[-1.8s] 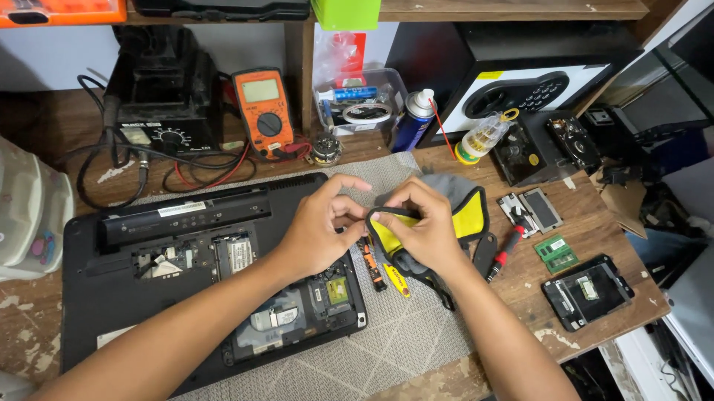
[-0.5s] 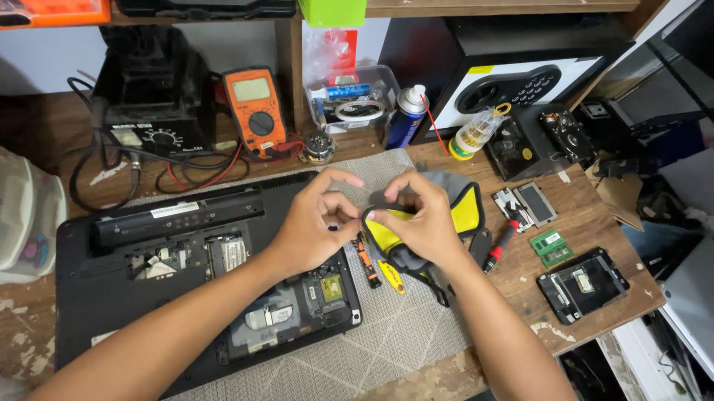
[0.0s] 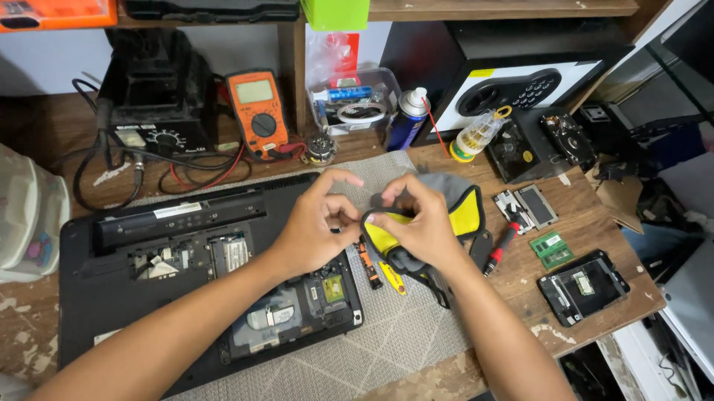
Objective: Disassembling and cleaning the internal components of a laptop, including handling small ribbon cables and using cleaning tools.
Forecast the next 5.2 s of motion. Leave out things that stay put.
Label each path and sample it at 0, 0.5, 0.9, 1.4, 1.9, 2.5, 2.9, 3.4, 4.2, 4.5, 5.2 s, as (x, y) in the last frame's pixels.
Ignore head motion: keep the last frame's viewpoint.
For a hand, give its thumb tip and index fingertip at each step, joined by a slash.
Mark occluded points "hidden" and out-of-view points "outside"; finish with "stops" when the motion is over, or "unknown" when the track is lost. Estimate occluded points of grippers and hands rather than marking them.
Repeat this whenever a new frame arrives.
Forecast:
small silver metal bracket: (364, 223) (362, 220) (365, 214) (364, 213) hidden hidden hidden hidden (359, 209) stops
left hand: (360, 230)/(361, 185) (363, 228)/(358, 178) (360, 224)/(352, 178) (358, 224)/(356, 180) (361, 229)/(362, 186) (361, 224)/(365, 194) stops
right hand: (365, 220)/(386, 198) (367, 217)/(383, 197) (372, 213)/(374, 202) (374, 215)/(381, 189) (367, 217)/(385, 210) (366, 214)/(384, 208) (366, 219)/(382, 208) (364, 216)/(387, 214) (375, 216)/(389, 204) (375, 210)/(374, 198) (376, 208)/(374, 202)

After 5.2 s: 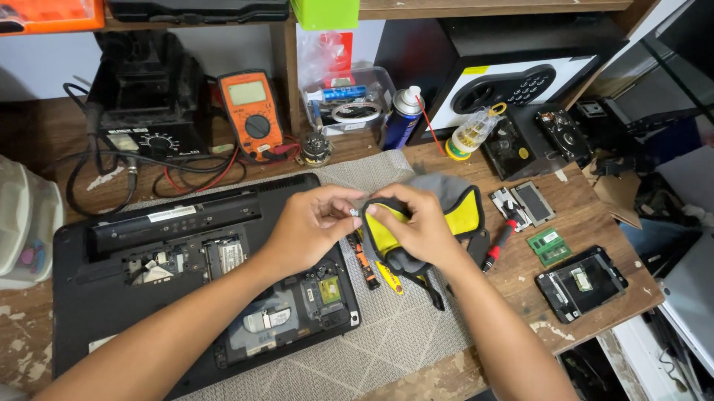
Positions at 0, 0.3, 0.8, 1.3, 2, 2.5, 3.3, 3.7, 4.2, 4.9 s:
left hand: (359, 223)/(361, 196) (356, 220)/(362, 199) (346, 210)/(354, 184) (359, 225)/(364, 197) (360, 225)/(369, 204) (359, 211)/(362, 205) (352, 224)/(357, 197) (354, 229)/(364, 205) (348, 218)/(356, 200) (350, 222)/(352, 184)
right hand: (371, 208)/(368, 202) (370, 214)/(366, 202) (368, 231)/(367, 200) (367, 233)/(370, 221) (361, 223)/(376, 206) (365, 215)/(371, 202) (369, 229)/(366, 206) (360, 221)/(363, 199) (378, 205)/(373, 192) (379, 204)/(389, 197)

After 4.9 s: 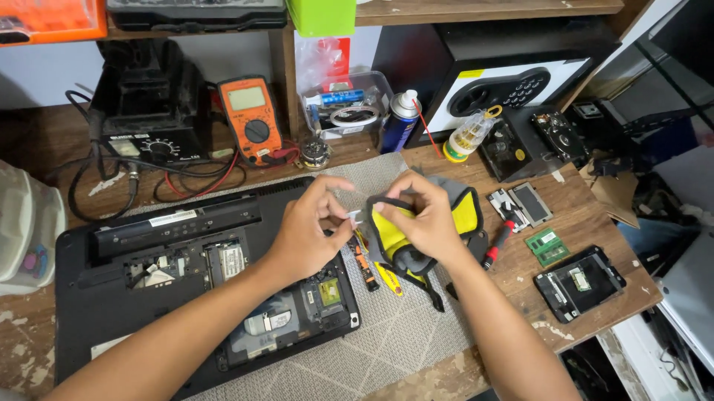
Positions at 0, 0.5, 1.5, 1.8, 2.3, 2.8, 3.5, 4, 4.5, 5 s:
small silver metal bracket: (354, 218) hidden hidden hidden (360, 208) (354, 202) (353, 199) (354, 204) (348, 208) (349, 214)
left hand: (348, 224)/(350, 186) (354, 231)/(364, 197) (358, 229)/(365, 204) (355, 233)/(365, 206) (350, 230)/(355, 200) (346, 222)/(346, 193) (350, 219)/(346, 195) (351, 217)/(354, 204) (342, 217)/(344, 201) (346, 223)/(345, 198)
right hand: (377, 205)/(387, 199) (353, 222)/(363, 217) (360, 218)/(382, 198) (357, 225)/(374, 199) (367, 230)/(372, 193) (376, 204)/(382, 192) (369, 222)/(372, 215) (359, 222)/(368, 210) (367, 218)/(381, 210) (376, 201)/(388, 204)

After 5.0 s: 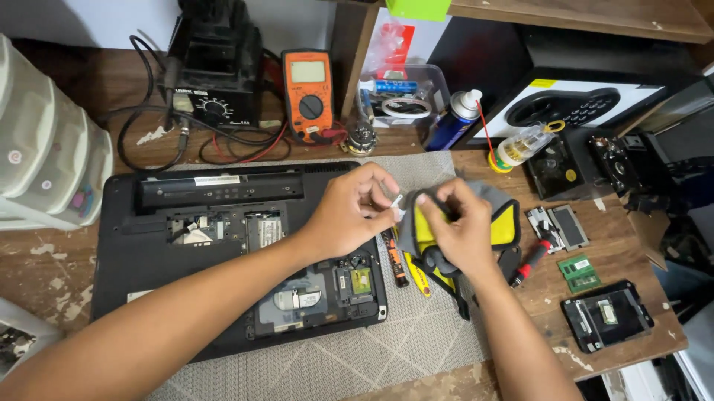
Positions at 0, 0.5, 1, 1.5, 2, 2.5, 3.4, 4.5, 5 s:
small silver metal bracket: (397, 206) (403, 201) (409, 202) (418, 222) (424, 225) (444, 225) (594, 318) (619, 316) (619, 316)
left hand: (394, 215)/(396, 189) (392, 210)/(394, 187) (400, 208)/(399, 196) (403, 230)/(413, 222) (355, 272)/(367, 261) (380, 260)/(374, 251) (396, 283)/(395, 273) (366, 272)/(372, 260) (365, 254)/(361, 244)
right hand: (423, 197)/(437, 203) (480, 176)/(493, 171) (483, 190)/(490, 181) (421, 221)/(413, 216) (424, 220)/(410, 213) (443, 214)/(438, 207) (578, 312)/(584, 313) (437, 275)/(455, 256) (397, 211)/(401, 212)

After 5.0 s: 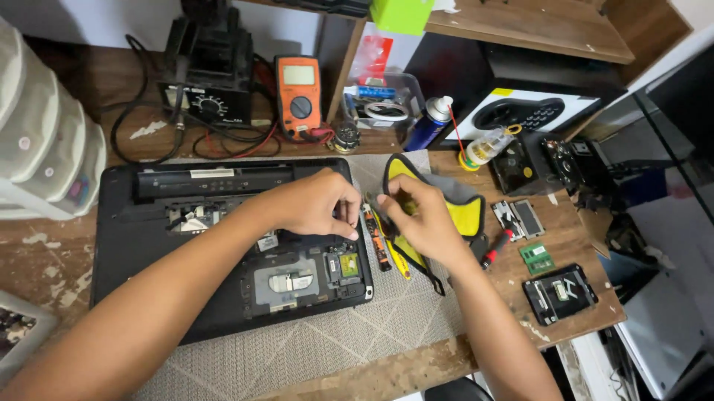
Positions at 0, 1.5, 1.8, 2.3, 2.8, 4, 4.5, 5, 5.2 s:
yellow and grey cleaning cloth: (433, 214) (419, 214) (421, 216) (417, 220) stops
left hand: (355, 239)/(352, 230) (375, 236)/(370, 227) (373, 238)/(372, 223) (367, 264)/(357, 241) (359, 229)/(356, 230) (360, 236)/(365, 224) (369, 227)/(372, 222) (376, 218)/(373, 220) (377, 218)/(370, 220)
right hand: (382, 202)/(387, 202) (361, 250)/(366, 247) (356, 243)/(376, 241) (373, 232)/(402, 226) (371, 244)/(391, 230) (369, 235)/(396, 225) (373, 232)/(409, 221) (354, 246)/(377, 237) (352, 247)/(372, 240)

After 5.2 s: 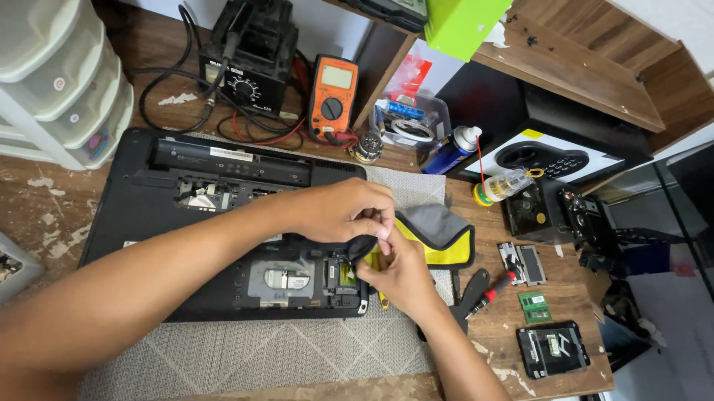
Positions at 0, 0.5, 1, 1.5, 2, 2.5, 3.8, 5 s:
yellow and grey cleaning cloth: (425, 242) (426, 245) (426, 258) (424, 256) (425, 255) (421, 255) stops
left hand: (390, 232)/(383, 233) (374, 227)/(371, 229) (378, 245)/(372, 248) stops
right hand: (357, 257)/(379, 254) (362, 258)/(389, 258) (361, 266)/(391, 257) (363, 260)/(394, 260) (376, 246)/(411, 259) (369, 255)/(397, 259) (372, 254)/(407, 254) (366, 261)/(402, 271)

